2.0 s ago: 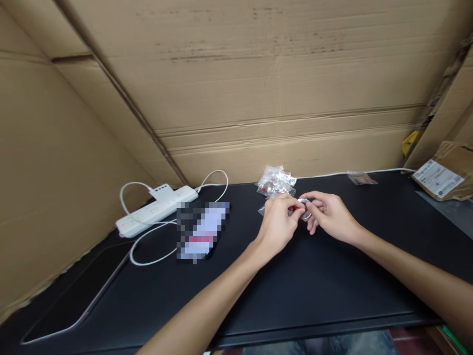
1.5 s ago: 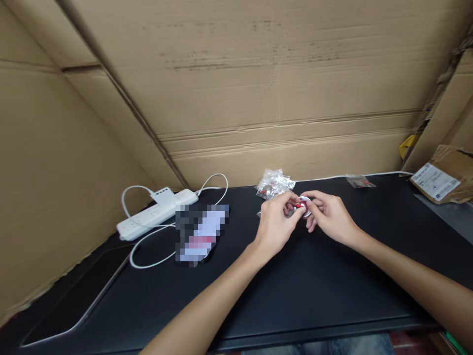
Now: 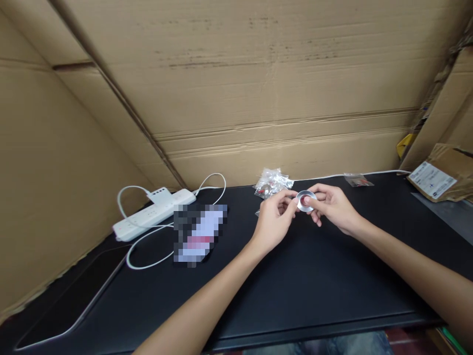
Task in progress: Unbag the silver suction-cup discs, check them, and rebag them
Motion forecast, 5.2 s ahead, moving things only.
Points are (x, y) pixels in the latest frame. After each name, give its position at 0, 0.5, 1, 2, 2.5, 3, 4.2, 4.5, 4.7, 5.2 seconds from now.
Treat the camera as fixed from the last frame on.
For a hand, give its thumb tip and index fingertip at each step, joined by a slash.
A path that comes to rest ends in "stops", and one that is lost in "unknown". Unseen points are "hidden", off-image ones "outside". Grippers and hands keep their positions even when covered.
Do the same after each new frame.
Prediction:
silver disc with red tab: (306, 201) (336, 176) (338, 173) (324, 183) (314, 189) (311, 191) (298, 199) (298, 200) (298, 198) (302, 203)
silver disc with red tab: (305, 203) (323, 203) (323, 203) (284, 196) (285, 198) (291, 202) (294, 199) (294, 202) (294, 199) (298, 204)
left hand: (299, 200)/(301, 197) (311, 202)/(314, 201) (325, 211)/(323, 203) (289, 192)/(288, 199) (292, 194)/(291, 201) (289, 187)/(299, 203) (294, 190)/(303, 198) (295, 191)/(302, 199) (295, 191)/(299, 196) (303, 199)/(296, 200)
right hand: (303, 199)/(306, 199) (334, 174)/(339, 176) (336, 173)/(340, 173) (322, 182)/(325, 184) (314, 188)/(316, 190) (310, 190)/(312, 191) (301, 209)/(296, 197) (301, 210)/(297, 195) (302, 208)/(298, 191) (303, 210)/(296, 199)

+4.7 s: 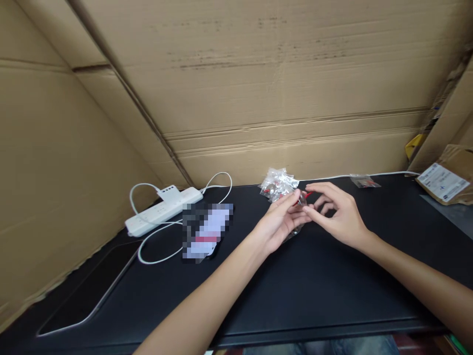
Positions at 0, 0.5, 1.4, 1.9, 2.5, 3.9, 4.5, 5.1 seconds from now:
silver disc with red tab: (304, 198) (307, 203) (315, 206) (315, 194) (312, 196) (318, 191) (307, 209) (310, 201)
silver disc with red tab: (300, 199) (304, 204) (313, 207) (314, 196) (312, 198) (318, 193) (307, 210) (310, 202)
small clear plastic bag: (295, 232) (295, 232) (295, 232) (295, 232) (295, 232) (293, 224) (296, 228) (296, 218)
left hand: (301, 191)/(305, 196) (309, 199)/(302, 200) (308, 197)/(316, 204) (311, 200)/(306, 196) (313, 203)/(307, 198) (301, 216)/(291, 196) (298, 219)/(298, 212) (299, 211)/(301, 202)
right hand: (308, 208)/(304, 191) (309, 210)/(302, 199) (310, 209)/(305, 203) (312, 197)/(310, 199) (308, 199)/(309, 201) (316, 192)/(312, 191) (307, 213)/(303, 211) (310, 207)/(308, 205)

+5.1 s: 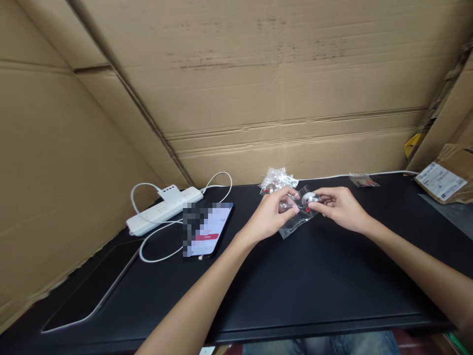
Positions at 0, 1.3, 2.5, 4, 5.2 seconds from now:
silver disc with red tab: (309, 200) (313, 197) (308, 197) (307, 201) (304, 215)
silver disc with red tab: (309, 201) (313, 198) (308, 198) (307, 202) (304, 216)
small clear plastic bag: (295, 216) (297, 213) (300, 208) (304, 212) (303, 207)
left hand: (299, 210)/(300, 201) (302, 207)/(304, 197) (304, 203)/(306, 197) (313, 208)/(308, 197) (307, 199)/(304, 194)
right hand: (309, 206)/(307, 204) (311, 202)/(307, 195) (313, 202)/(307, 197) (313, 196)/(311, 195) (311, 199)/(313, 185)

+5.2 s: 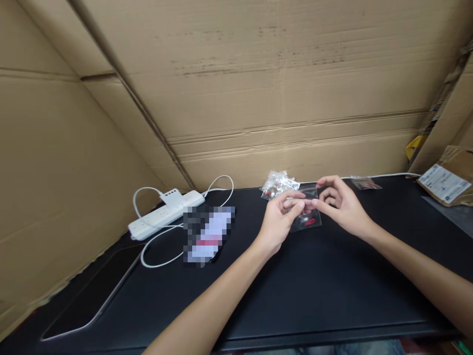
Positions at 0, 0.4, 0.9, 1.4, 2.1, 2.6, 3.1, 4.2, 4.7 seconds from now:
silver disc with red tab: (307, 219) (306, 224) (310, 227) (310, 219) (310, 225) (309, 231) (311, 236) (310, 236) (306, 232)
silver disc with red tab: (307, 220) (306, 225) (310, 228) (310, 220) (310, 226) (309, 232) (311, 237) (310, 237) (306, 233)
small clear plastic bag: (306, 210) (306, 214) (310, 220) (310, 216) (310, 220) (310, 224) (312, 229) (311, 230) (307, 228)
left hand: (310, 202)/(306, 197) (308, 209)/(306, 206) (302, 204)/(302, 198) (303, 202)/(303, 200) (304, 205)/(304, 196) (305, 207)/(305, 211) (306, 210)/(305, 219) (309, 215)/(309, 221) (304, 212)/(304, 220)
right hand: (314, 202)/(316, 188) (312, 204)/(314, 203) (316, 201)/(311, 196) (317, 200)/(312, 198) (311, 206)/(313, 210) (311, 210)/(311, 213) (310, 211)/(313, 217) (308, 216)/(311, 217) (312, 211)/(304, 208)

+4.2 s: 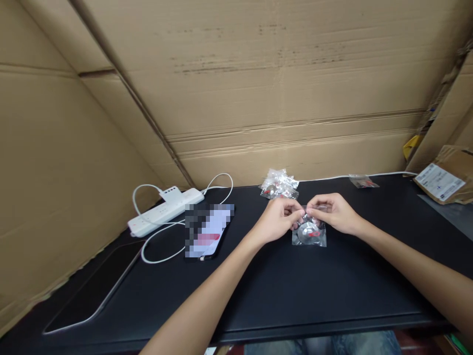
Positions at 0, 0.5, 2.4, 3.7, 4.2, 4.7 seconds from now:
silver disc with red tab: (308, 233) (305, 229) hidden (364, 182) stops
small clear plastic bag: (309, 227) (305, 225) hidden (365, 180) stops
small clear plastic bag: hidden hidden (284, 189) (285, 196) (283, 199) (294, 203)
left hand: (307, 212)/(307, 218) (302, 209)/(302, 217) (300, 204)/(301, 207) (285, 207)/(279, 197) (287, 206)/(282, 205) (293, 215)/(285, 199)
right hand: (307, 213)/(309, 214) (310, 208)/(303, 206) unknown

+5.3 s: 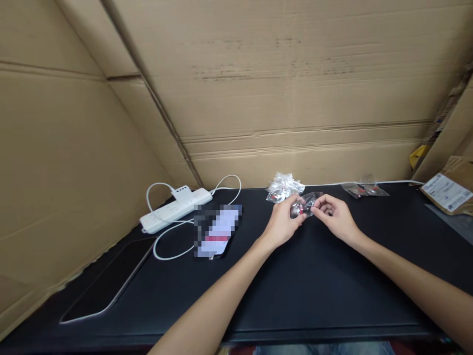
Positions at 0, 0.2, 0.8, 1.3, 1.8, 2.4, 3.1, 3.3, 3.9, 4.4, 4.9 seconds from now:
small clear plastic bag: (305, 205) (305, 203) (305, 201) (292, 204) (269, 214) stops
silver disc with red tab: (299, 208) (296, 204) (309, 210) (319, 207) (313, 209) (303, 204) (303, 207) (306, 210) (310, 211) (309, 210) (304, 214)
silver disc with red tab: (301, 209) (297, 205) (310, 212) (320, 209) (315, 211) (318, 205) (327, 208) (313, 212) (315, 210) (313, 212) (325, 207)
left hand: (307, 215)/(307, 205) (306, 206)/(298, 196) (300, 193)/(303, 192) (274, 191)/(273, 188) (313, 207)/(313, 202) (304, 202)/(302, 200) (305, 205)/(303, 204) (311, 210)/(309, 208) (320, 216)/(316, 206) (318, 213)/(316, 203) (321, 226)/(311, 212)
right hand: (312, 208)/(316, 209) (315, 202)/(321, 205) (311, 209)/(311, 209) (317, 200)/(319, 206) (314, 202)/(314, 210) (319, 195)/(318, 205) (319, 206)/(312, 202) (313, 214)/(304, 213) (314, 209)/(314, 212) (310, 213)/(308, 210) (325, 198)/(328, 196)

